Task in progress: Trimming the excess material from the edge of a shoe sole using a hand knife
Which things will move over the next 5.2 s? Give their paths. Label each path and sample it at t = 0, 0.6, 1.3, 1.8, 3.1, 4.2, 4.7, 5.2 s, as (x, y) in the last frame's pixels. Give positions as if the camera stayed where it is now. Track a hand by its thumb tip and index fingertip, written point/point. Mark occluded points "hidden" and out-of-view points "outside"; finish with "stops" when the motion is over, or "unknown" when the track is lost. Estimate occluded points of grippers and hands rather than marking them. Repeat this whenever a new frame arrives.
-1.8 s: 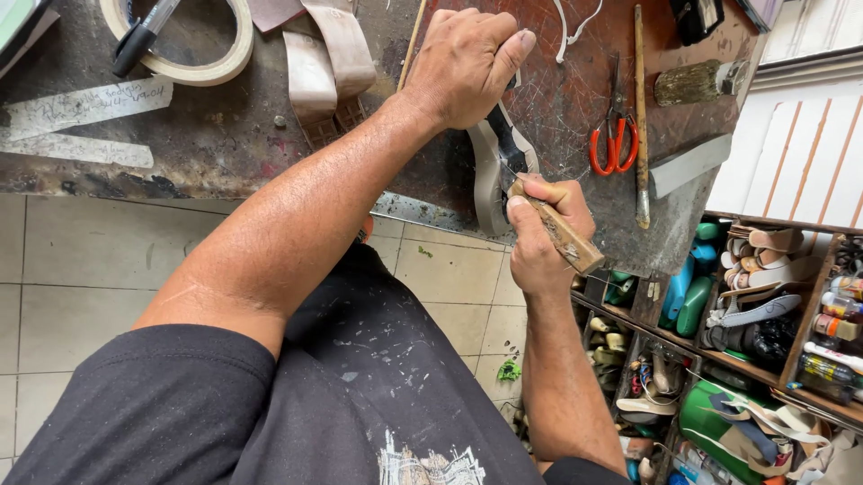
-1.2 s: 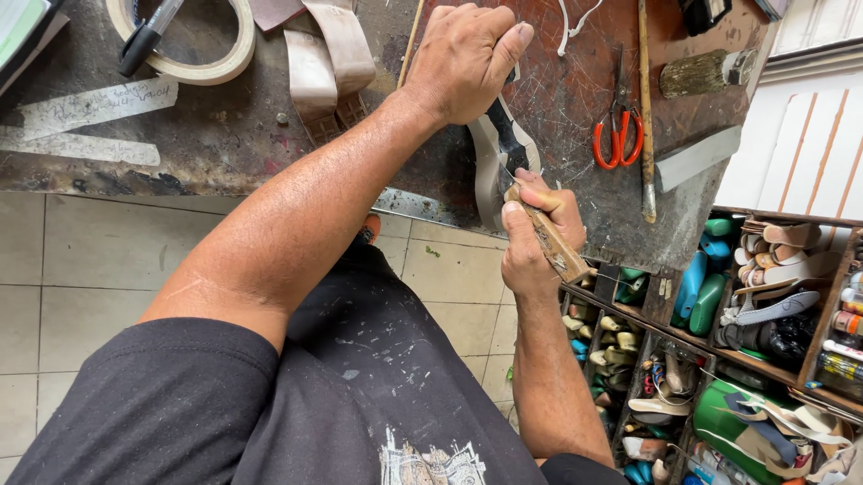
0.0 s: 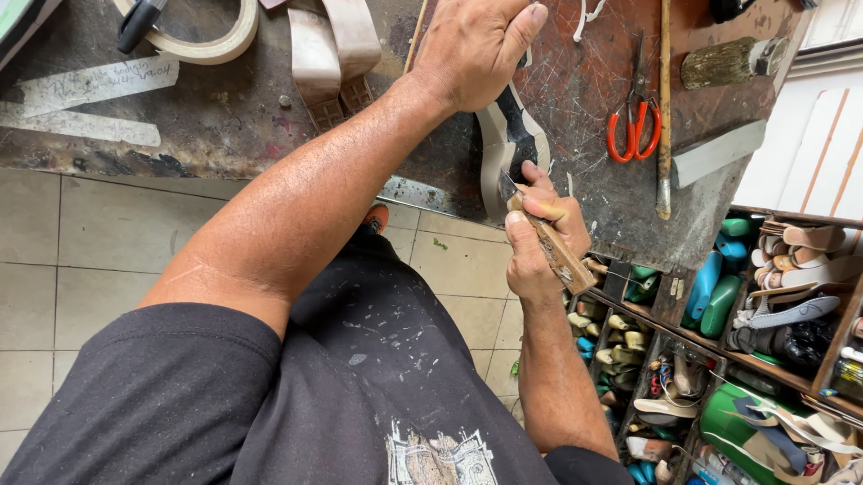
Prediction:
beige and black heeled shoe sole: (507, 121) (505, 121) (517, 90) (520, 76) (520, 73) (514, 69) (533, 68) (567, 66)
wooden-handled knife: (549, 238) (553, 243) (563, 228) (557, 178) (552, 201) (556, 211) (574, 215) (643, 172)
left hand: (537, 12)/(512, 40) (538, 11)/(515, 36) (553, 5)/(535, 7) outside outside outside (492, 90)/(499, 57) (533, 189)/(537, 93)
right hand: (519, 214)/(523, 204) (519, 222)/(525, 215) (523, 200)/(532, 193) (520, 152)/(531, 141) (515, 178)/(523, 171) (521, 195)/(531, 191) (533, 199)/(541, 195) (592, 161)/(605, 148)

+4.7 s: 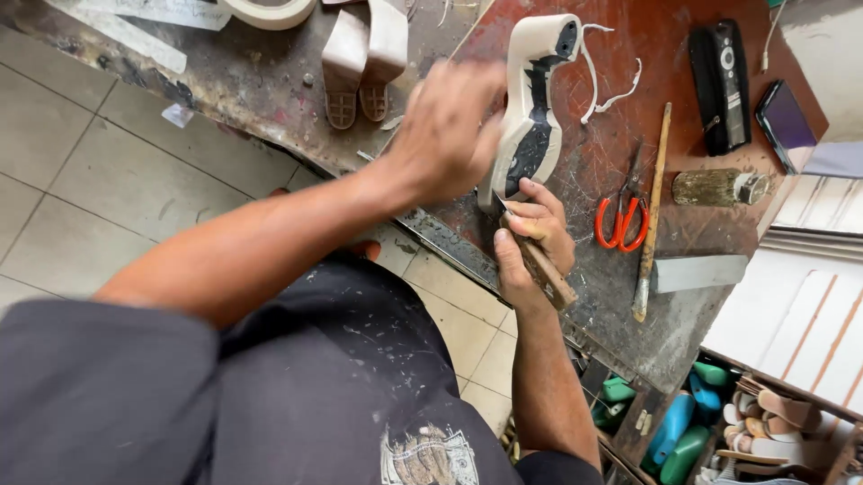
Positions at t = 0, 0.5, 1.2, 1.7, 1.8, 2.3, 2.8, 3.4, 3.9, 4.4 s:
beige and black heeled shoe sole: (530, 108) (558, 111) (564, 89) (563, 83) (562, 83) (565, 90) (565, 89) (568, 89) (561, 82) (539, 34)
wooden-handled knife: (537, 256) (607, 230) (663, 157) (665, 155) (664, 154) (655, 189) (656, 199) (655, 207) (662, 193) (665, 82)
left hand: (492, 121)/(505, 95) (506, 222)/(527, 129) (567, 177)/(569, 41) (587, 169)/(576, 22) (579, 165)/(578, 28) (563, 171)/(589, 49) (578, 175)/(587, 52) (565, 172)/(591, 53) (564, 154)/(597, 57) (532, 120)/outside
right hand: (502, 229)/(510, 228) (562, 204)/(577, 197) (592, 137)/(595, 122) (589, 123)/(609, 109) (590, 127)/(611, 111) (586, 149)/(608, 137) (580, 162)/(596, 156) (585, 174)/(602, 164) (583, 167)/(597, 154) (575, 76)/(580, 50)

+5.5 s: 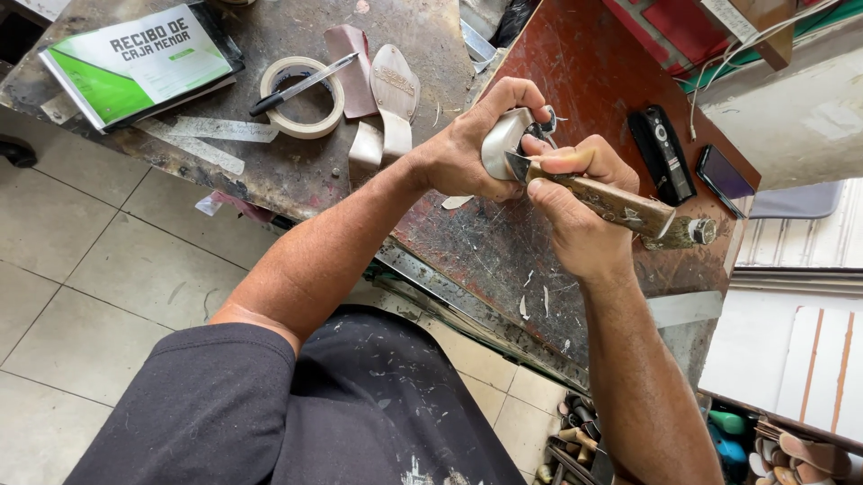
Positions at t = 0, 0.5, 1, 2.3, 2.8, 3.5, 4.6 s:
beige and black heeled shoe sole: (508, 139) (520, 115) (518, 121) (521, 131) (520, 125) (526, 124) (521, 145)
wooden-handled knife: (595, 197) (619, 162) (605, 147) (596, 167) (597, 162) (600, 154) (601, 152)
left hand: (515, 189)/(539, 113) (519, 172)/(550, 93) (488, 54)/(558, 68) (511, 45)/(565, 81) (517, 33)/(570, 76) (526, 7)/(568, 73) outside/(562, 88)
right hand: (535, 179)/(545, 170) (549, 140)/(566, 130) (549, 130)/(562, 116) (539, 143)/(556, 135) (536, 139)/(557, 133) (546, 133)/(558, 126) (548, 135)/(558, 122)

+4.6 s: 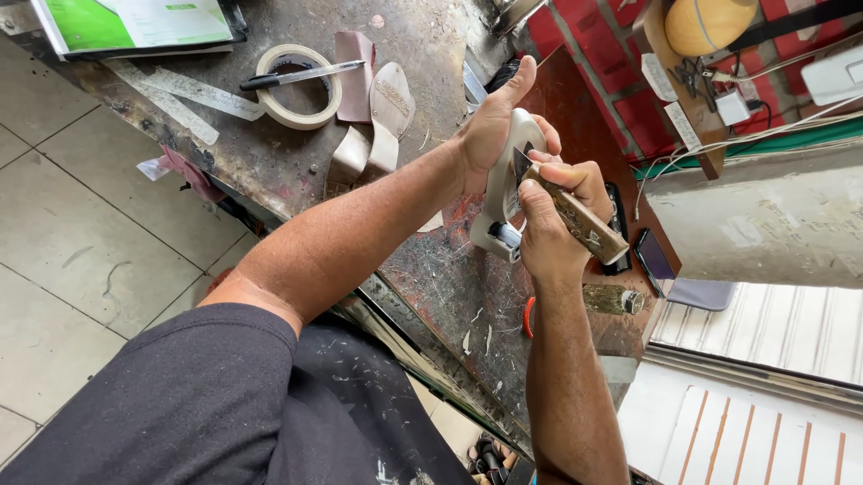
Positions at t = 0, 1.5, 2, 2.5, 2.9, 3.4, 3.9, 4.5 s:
beige and black heeled shoe sole: (503, 189) (493, 185) (487, 202) stops
wooden-handled knife: (573, 213) (552, 235) (571, 218) (555, 233) (551, 239) (547, 242) (546, 248) (537, 241)
left hand: (528, 55)/(550, 147) (513, 53)/(539, 142) (526, 60)/(544, 150) (532, 62)/(540, 154) (530, 64)/(541, 155) (529, 64)/(538, 151) (530, 67)/(536, 151) (540, 78)/(533, 139)
right hand: (529, 185)/(542, 176) (512, 201)/(519, 203) (525, 194)/(527, 185) (513, 204)/(525, 201) (510, 212)/(521, 210) (508, 214)/(517, 214) (507, 224)/(515, 225) (502, 216)/(509, 215)

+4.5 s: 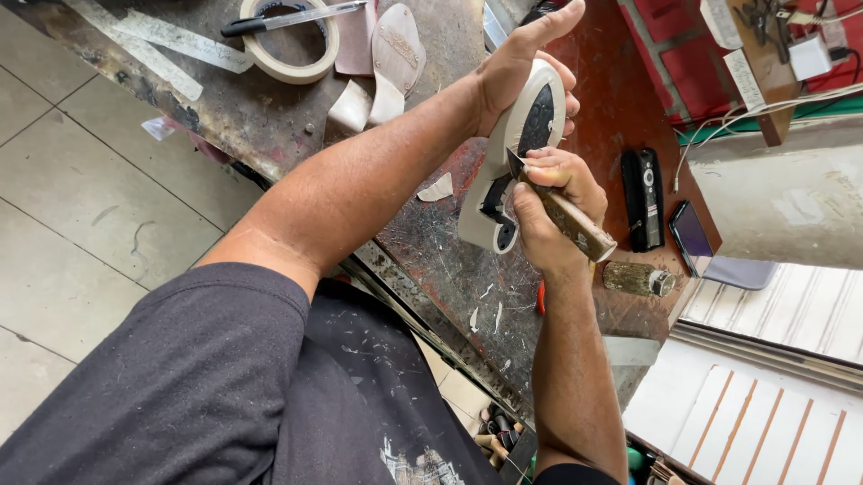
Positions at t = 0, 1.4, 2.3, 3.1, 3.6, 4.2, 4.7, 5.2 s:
beige and black heeled shoe sole: (504, 162) (491, 156) (489, 153) (502, 151) (482, 236) (474, 236) (461, 237) (464, 235)
wooden-handled knife: (562, 213) (524, 217) (525, 214) (610, 292) (504, 279) (488, 273) (488, 266) (490, 264)
left hand: (579, 7)/(565, 89) (538, 9)/(537, 87) (526, 14)/(529, 83) (469, 72)/(475, 64) (435, 264)/(409, 240) (426, 270)/(396, 248) (511, 235)/(537, 207) (508, 234)/(535, 205)
right hand: (523, 183)/(531, 182) (498, 185)/(504, 190) (496, 183)/(501, 184) (585, 271)/(591, 251) (502, 300)/(517, 277) (488, 291)/(495, 264) (468, 248)/(483, 280) (475, 251)/(487, 273)

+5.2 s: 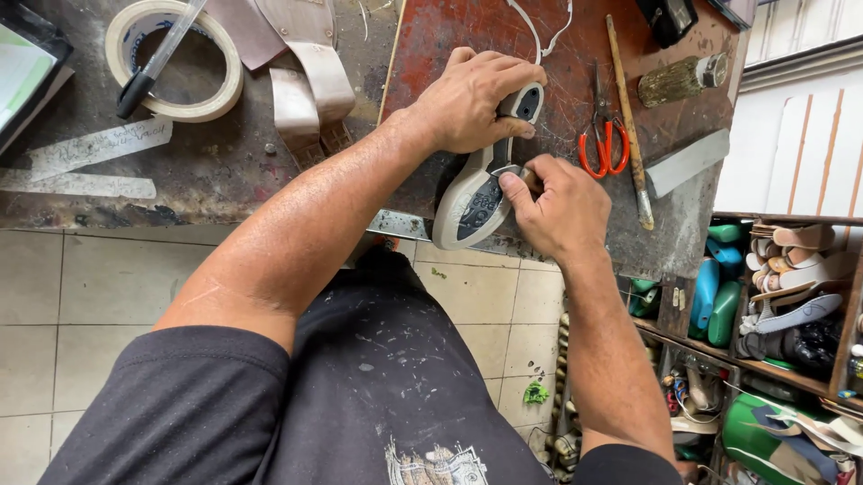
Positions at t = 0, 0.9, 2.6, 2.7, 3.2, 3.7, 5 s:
beige and black heeled shoe sole: (485, 164) (492, 171) (517, 177) (523, 179) (523, 179) (508, 173) (504, 164)
wooden-handled knife: (526, 176) (484, 307) hidden hidden (696, 263) (621, 268) (581, 204)
long whitish strip of sole trim: hidden (456, 274) (571, 115) (564, 138) (566, 118) (545, 102) (541, 100)
left hand: (528, 135)/(541, 86) (527, 139)/(541, 90) (510, 215)/(551, 108) (530, 222)/(544, 142) (519, 170)/(541, 167) (506, 178)/(498, 175) (502, 162)/(499, 167)
right hand: (506, 175)/(526, 184) (458, 313)/(491, 326) (644, 23)/(642, 69) (609, 67)/(673, 115) (697, 274)/(699, 250) (593, 249)/(577, 228) (542, 189)/(544, 185)

